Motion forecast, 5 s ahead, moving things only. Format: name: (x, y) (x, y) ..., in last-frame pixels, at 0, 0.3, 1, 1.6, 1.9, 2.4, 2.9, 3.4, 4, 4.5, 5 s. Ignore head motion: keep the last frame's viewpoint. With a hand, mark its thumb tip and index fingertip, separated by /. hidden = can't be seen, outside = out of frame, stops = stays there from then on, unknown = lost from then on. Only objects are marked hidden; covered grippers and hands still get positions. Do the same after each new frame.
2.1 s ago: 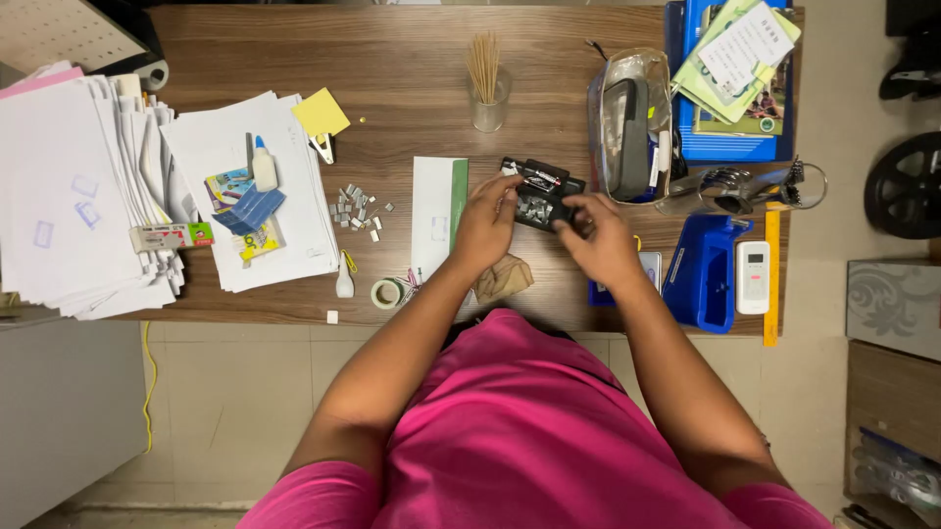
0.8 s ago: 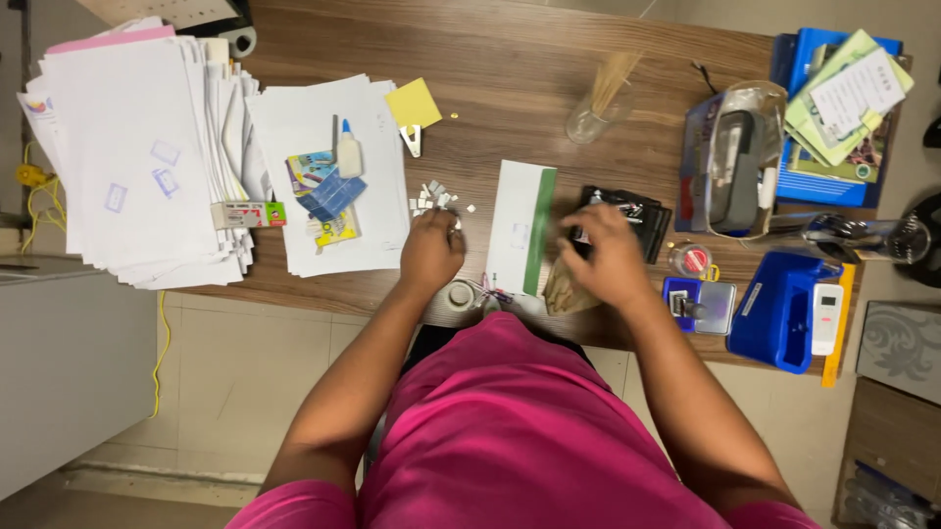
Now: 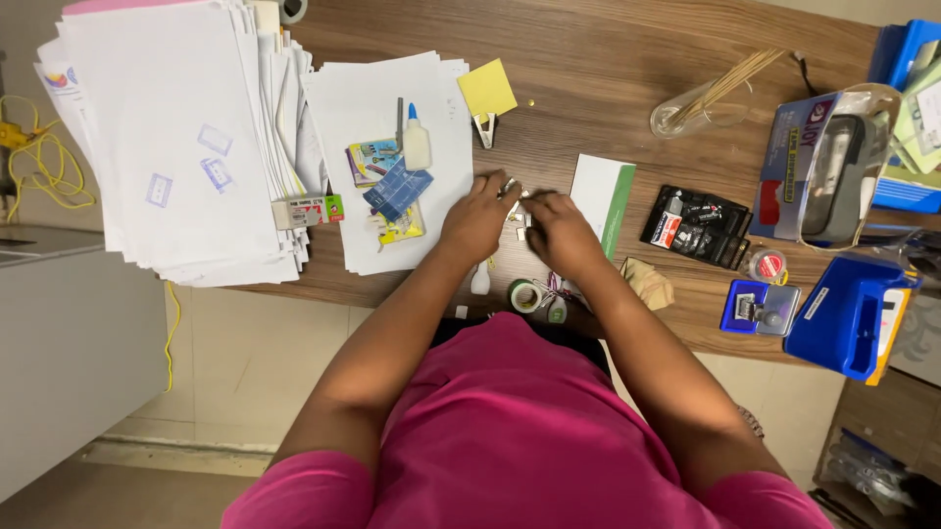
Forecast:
bunch of silver staple strips: hidden hidden (541, 222) (596, 251) (608, 272) (619, 307) (647, 299) (699, 245) (739, 246) hidden hidden
left hand: (487, 224)/(516, 187) (489, 210)/(510, 194) (499, 216)/(502, 200) (533, 227)/(526, 209) (592, 260)/(593, 251) (605, 285)/(614, 282) (629, 286)/(632, 283) (703, 255)/(697, 250) (731, 252)/(730, 234) (519, 254)/(516, 239) (479, 230)/(486, 196)
right hand: (530, 232)/(524, 199) (523, 229)/(523, 210) (545, 234)/(551, 214) (588, 257)/(595, 237) (619, 287)/(622, 269) (644, 317)/(640, 307) (672, 304)/(666, 293) (746, 255)/(744, 243) (758, 259)/(749, 251) (596, 265)/(589, 250) (509, 217)/(499, 174)

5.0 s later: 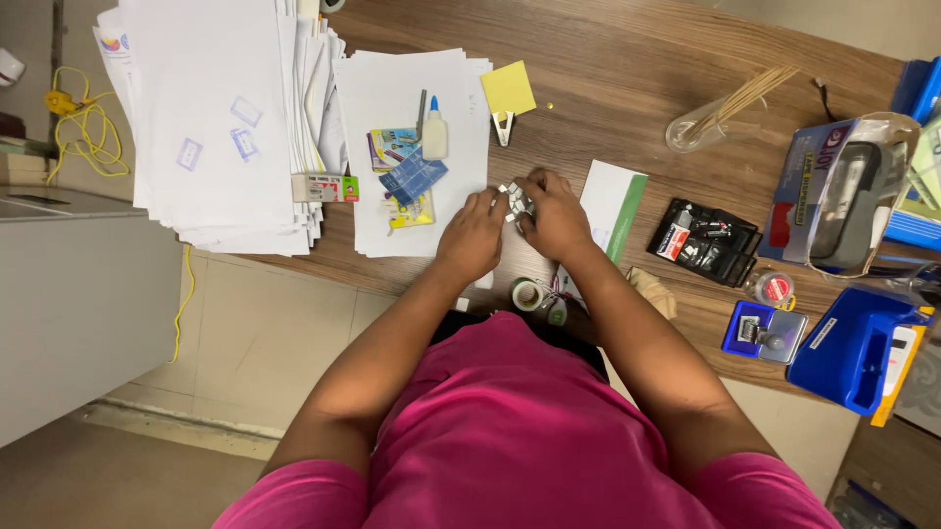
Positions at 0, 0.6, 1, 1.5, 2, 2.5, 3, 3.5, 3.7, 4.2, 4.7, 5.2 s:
bunch of silver staple strips: hidden (517, 211) (550, 215) (595, 261) (699, 267) (742, 278) hidden hidden hidden hidden hidden hidden
bunch of silver staple strips: hidden hidden hidden hidden hidden hidden hidden hidden hidden (507, 204) (516, 203) (533, 223)
left hand: (493, 232)/(503, 200) (491, 218)/(508, 203) (503, 211)/(504, 207) (531, 213)/(530, 204) (614, 252)/(634, 237) (716, 294)/(743, 272) (552, 261)/(567, 235) (491, 219)/(495, 200) (496, 231)/(491, 193) (494, 227)/(494, 190) (497, 211)/(498, 198) (524, 199)/(543, 207)
right hand: (524, 222)/(518, 180) (523, 217)/(532, 208) (561, 216)/(559, 210) (600, 263)/(593, 248) (697, 276)/(701, 262) (737, 280)/(745, 275) (628, 254)/(628, 230) (567, 176)/(559, 160) (558, 181)/(551, 170) (517, 217)/(507, 188) (521, 209)/(524, 198) (545, 231)/(542, 218)

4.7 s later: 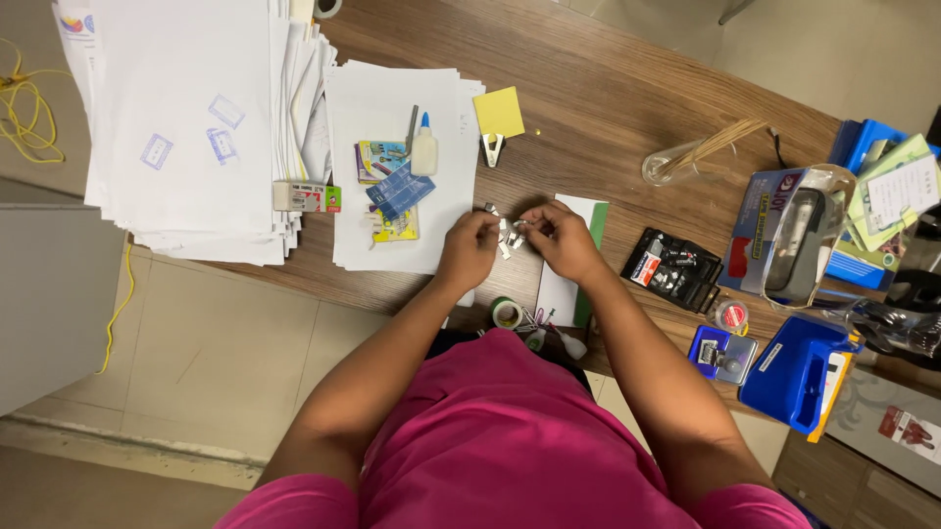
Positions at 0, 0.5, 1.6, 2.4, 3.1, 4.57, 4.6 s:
bunch of silver staple strips: (518, 225) (534, 245) (666, 323) (661, 323) (697, 336) (723, 307) (722, 306)
left hand: (497, 231)/(498, 218) (525, 221)/(542, 230) (657, 302)/(668, 307) (674, 305)/(678, 314) (680, 296)/(704, 314) (675, 291)/(694, 307) (675, 291)/(693, 305)
right hand: (523, 231)/(525, 220) (549, 255)/(546, 242) (684, 339)/(689, 326) (722, 302)/(725, 297) (712, 351)/(715, 335) (731, 321)/(735, 306) (731, 318)/(736, 303)

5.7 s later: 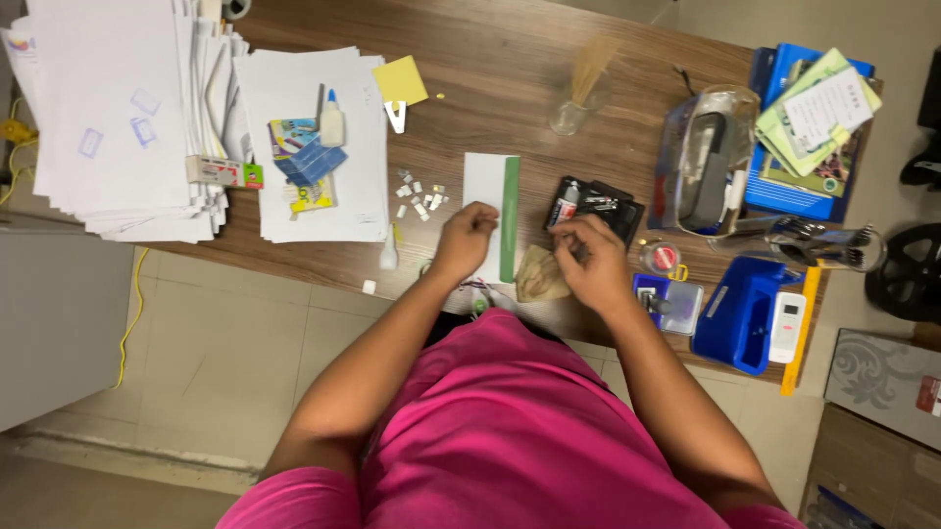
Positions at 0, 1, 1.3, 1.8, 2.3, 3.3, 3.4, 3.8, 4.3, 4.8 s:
bunch of silver staple strips: hidden (423, 199) (427, 198) (419, 198) (438, 212) (422, 216) (425, 217) (457, 223) (553, 239) (570, 253)
left hand: (490, 219)/(495, 215) (405, 229)/(407, 218) (405, 225)/(408, 214) (412, 184)/(427, 194) (432, 216)/(430, 213) (428, 197)/(440, 210) (432, 197)/(444, 210) (458, 193)/(481, 211) (537, 191)/(581, 219) (551, 212)/(591, 231)
right hand: (560, 240)/(556, 229) (422, 207)/(428, 191) (427, 209)/(436, 192) (424, 200)/(421, 180) (442, 224)/(446, 211) (429, 212)/(425, 206) (434, 214)/(430, 208) (526, 216)/(527, 208) (580, 244)/(584, 228) (583, 261)/(588, 250)

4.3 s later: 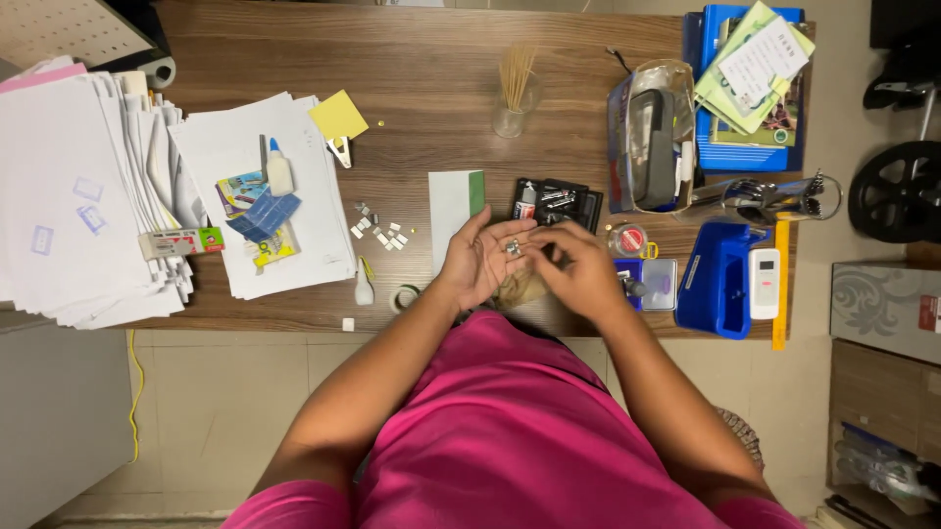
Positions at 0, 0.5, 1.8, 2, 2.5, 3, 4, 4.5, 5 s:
bunch of silver staple strips: (512, 248) (531, 259) (566, 238) (566, 235) (556, 224) (569, 228) (579, 239) (578, 250) (573, 243)
left hand: (486, 205)/(535, 223) (504, 222)/(547, 232) (531, 237)/(545, 239) (532, 232)/(543, 232) (543, 218)/(551, 220) (574, 243)/(571, 209) (589, 246)/(587, 235) (582, 258)/(584, 248) (569, 249)/(574, 242)
right hand: (535, 251)/(536, 235) (544, 265)/(546, 254) (576, 241)/(568, 228) (575, 242)/(573, 231) (568, 227)/(563, 221) (569, 227)/(563, 219) (591, 234)/(580, 224) (590, 251)/(576, 232) (582, 250)/(576, 235)

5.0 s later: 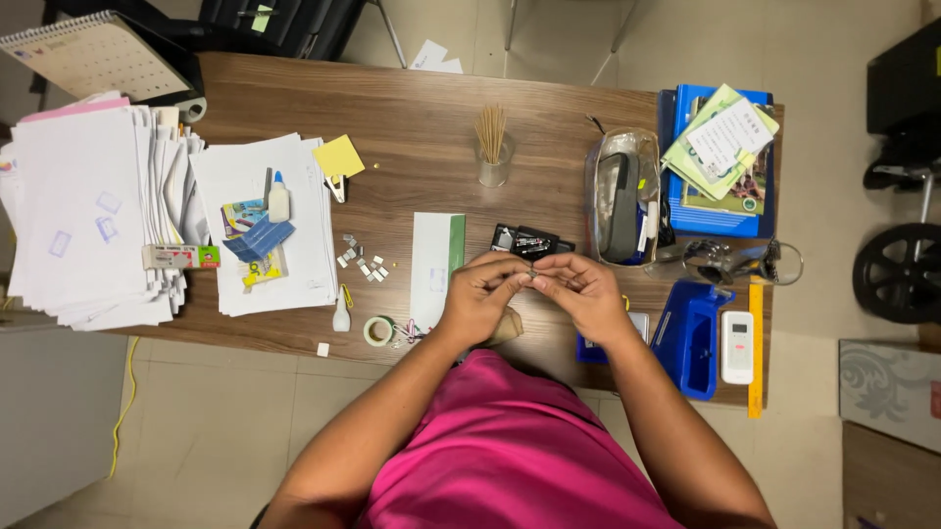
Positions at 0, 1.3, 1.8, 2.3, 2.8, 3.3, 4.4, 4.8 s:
bunch of silver staple strips: (531, 275) (460, 292) (485, 289) (540, 270) (522, 277) hidden hidden hidden
left hand: (524, 279)/(529, 273) (456, 289)/(461, 288) (476, 286)/(479, 285) (511, 275)/(508, 270) (501, 286)/(494, 279) (366, 286)/(359, 275) (339, 247)/(343, 240) (343, 252)/(340, 240)
right hand: (540, 283)/(536, 268) (454, 298)/(460, 284) (481, 296)/(489, 284) (541, 277)/(548, 261) (529, 285)/(527, 273) (444, 321)/(440, 309) (371, 273)/(377, 262) (375, 269)/(379, 258)

